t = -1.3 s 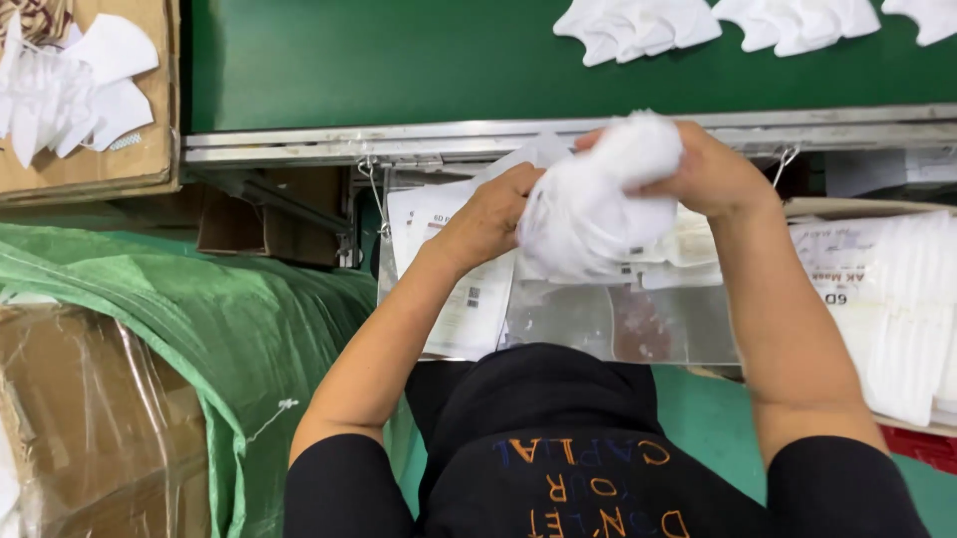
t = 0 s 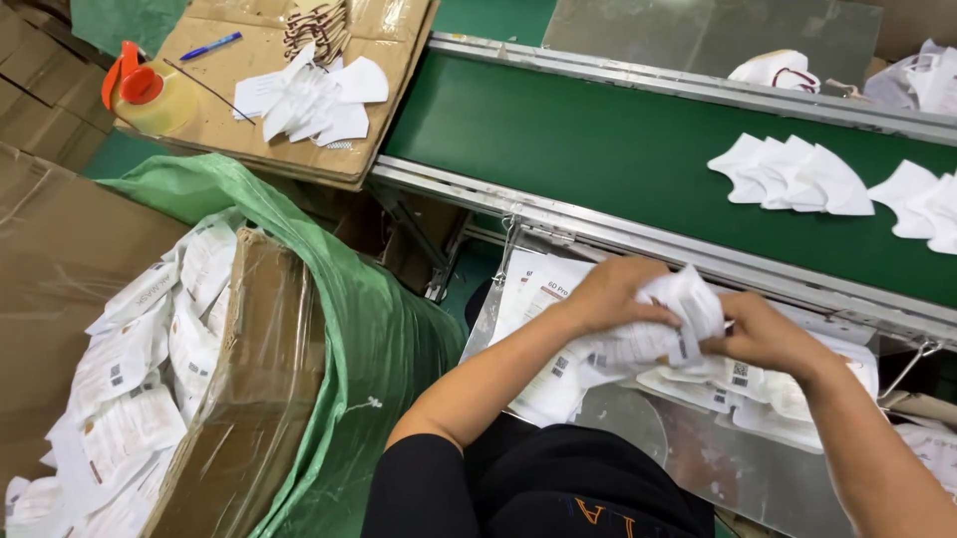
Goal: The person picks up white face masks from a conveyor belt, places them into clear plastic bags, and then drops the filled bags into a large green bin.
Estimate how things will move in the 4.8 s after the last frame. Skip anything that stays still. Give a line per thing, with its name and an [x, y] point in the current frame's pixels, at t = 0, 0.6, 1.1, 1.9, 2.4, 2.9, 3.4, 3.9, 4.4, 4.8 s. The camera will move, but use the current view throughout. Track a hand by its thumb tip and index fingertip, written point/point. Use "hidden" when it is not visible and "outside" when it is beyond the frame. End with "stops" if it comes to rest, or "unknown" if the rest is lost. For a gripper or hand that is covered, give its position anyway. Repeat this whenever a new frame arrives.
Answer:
printed clear plastic mask bag: [646, 332] [673, 344] [657, 361] [738, 321] hidden hidden hidden hidden hidden hidden
pile of filled mask bags: [778, 381] [778, 381] [778, 381] [748, 358] [794, 353] [209, 384] [59, 442] hidden hidden hidden
stack of white folded face masks: [790, 175] [790, 175] [790, 175] [790, 175] [790, 175] [790, 175] [790, 175] [790, 175] [541, 199] [611, 231]
left hand: [673, 324]/[666, 285] [687, 341]/[674, 304] [661, 320]/[652, 316] [688, 329]/[635, 294] [770, 337]/[705, 297] [46, 490]/outside outside [455, 173]/[440, 141] [536, 176]/[483, 172] [596, 212]/[587, 222]
right hand: [705, 343]/[689, 320] [692, 347]/[681, 329] [665, 333]/[673, 317] [810, 383]/[823, 371] unknown

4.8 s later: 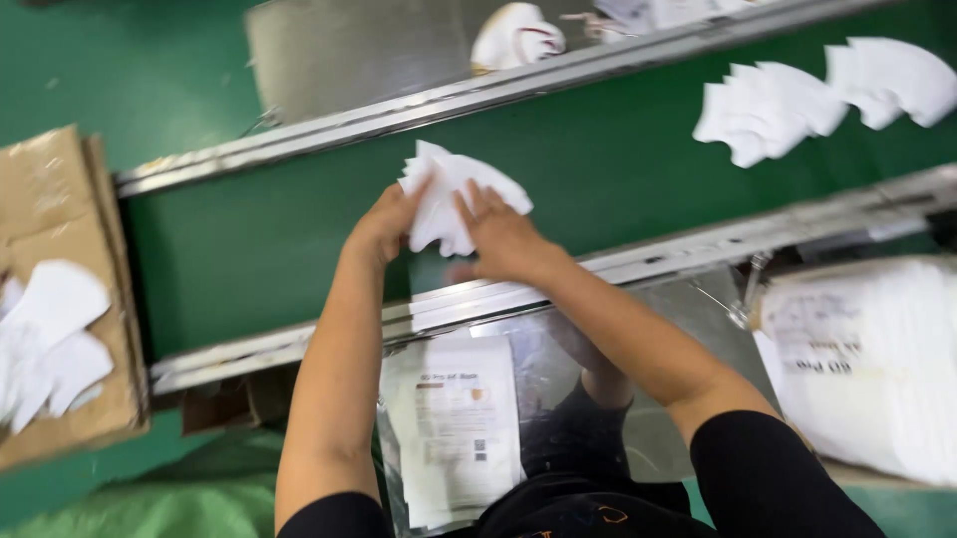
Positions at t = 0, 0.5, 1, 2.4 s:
stack of white folded face masks: [456, 197] [562, 178] [544, 188] [584, 153]
left hand: [434, 180]/[434, 189] [542, 174]/[523, 162] [528, 223]/[498, 140] [428, 227]/[397, 199]
right hand: [478, 225]/[496, 168] [706, 116]/[715, 108] [573, 226]/[605, 122] [553, 178]/[567, 156]

